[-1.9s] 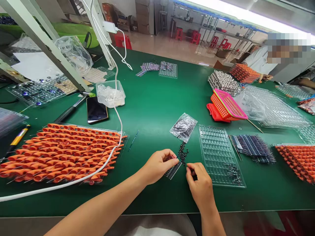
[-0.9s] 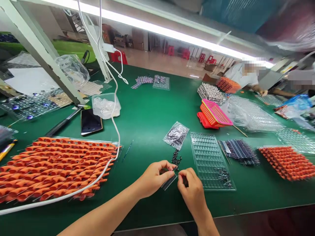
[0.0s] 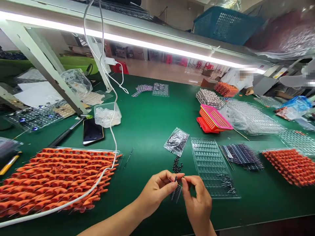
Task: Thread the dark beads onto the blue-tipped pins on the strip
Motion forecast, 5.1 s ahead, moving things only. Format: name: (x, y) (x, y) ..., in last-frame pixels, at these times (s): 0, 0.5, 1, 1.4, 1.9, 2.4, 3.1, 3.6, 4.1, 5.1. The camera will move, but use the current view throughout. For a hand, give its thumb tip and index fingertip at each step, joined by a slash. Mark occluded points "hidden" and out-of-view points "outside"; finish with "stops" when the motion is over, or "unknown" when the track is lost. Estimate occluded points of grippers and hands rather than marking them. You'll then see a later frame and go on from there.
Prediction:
left hand: (178, 183)/(174, 185) (179, 191)/(180, 193) (180, 192)/(179, 193) (180, 191)/(178, 192) (179, 185)/(176, 186) (178, 179)/(174, 180) (178, 181)/(175, 181) (179, 180)/(175, 182) (181, 182)/(175, 183) (179, 185)/(174, 185)
right hand: (185, 181)/(183, 181) (186, 182)/(185, 181) (186, 181)/(186, 181) (185, 180)/(185, 177) (186, 182)/(185, 180) (184, 186)/(183, 185) (183, 186)/(182, 185) (181, 185)/(180, 187) (179, 188)/(181, 187) (181, 188)/(179, 188)

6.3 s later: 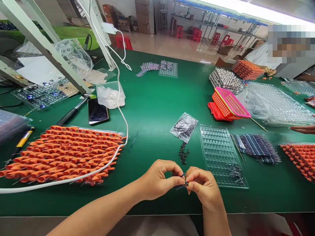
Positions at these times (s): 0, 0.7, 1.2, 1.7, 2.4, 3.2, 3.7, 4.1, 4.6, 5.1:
strip of blue-tipped pins: (182, 185) (182, 184) (182, 183) (182, 184) (177, 185) (177, 187) (175, 187) (174, 188) (176, 187) (179, 184)
left hand: (186, 181)/(183, 183) (185, 179)/(182, 182) (185, 179)/(182, 183) (186, 180)/(183, 183) (185, 174)/(181, 174) (186, 174)/(182, 172) (185, 169)/(181, 170) (184, 169)/(180, 171) (185, 172)/(182, 172) (184, 172)/(184, 174)
right hand: (187, 186)/(188, 182) (187, 183)/(187, 181) (187, 183)/(187, 181) (187, 183)/(188, 181) (189, 178)/(185, 176) (189, 173)/(185, 175) (188, 173)/(184, 175) (188, 173)/(184, 174) (188, 174)/(185, 175) (187, 176)/(185, 175)

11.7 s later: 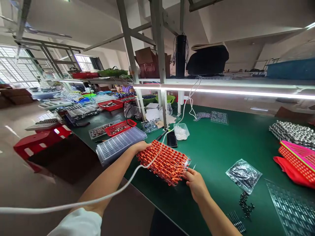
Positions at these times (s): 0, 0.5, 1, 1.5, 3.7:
clear tray stack of orange parts: (163, 162) (170, 161) (197, 168) (254, 190) hidden
left hand: (152, 145)/(151, 146) (158, 144)/(156, 148) (179, 148)/(176, 154) (222, 163)/(220, 169) unknown
right hand: (182, 171)/(180, 169) (192, 168)/(189, 165) (227, 179)/(225, 174) unknown

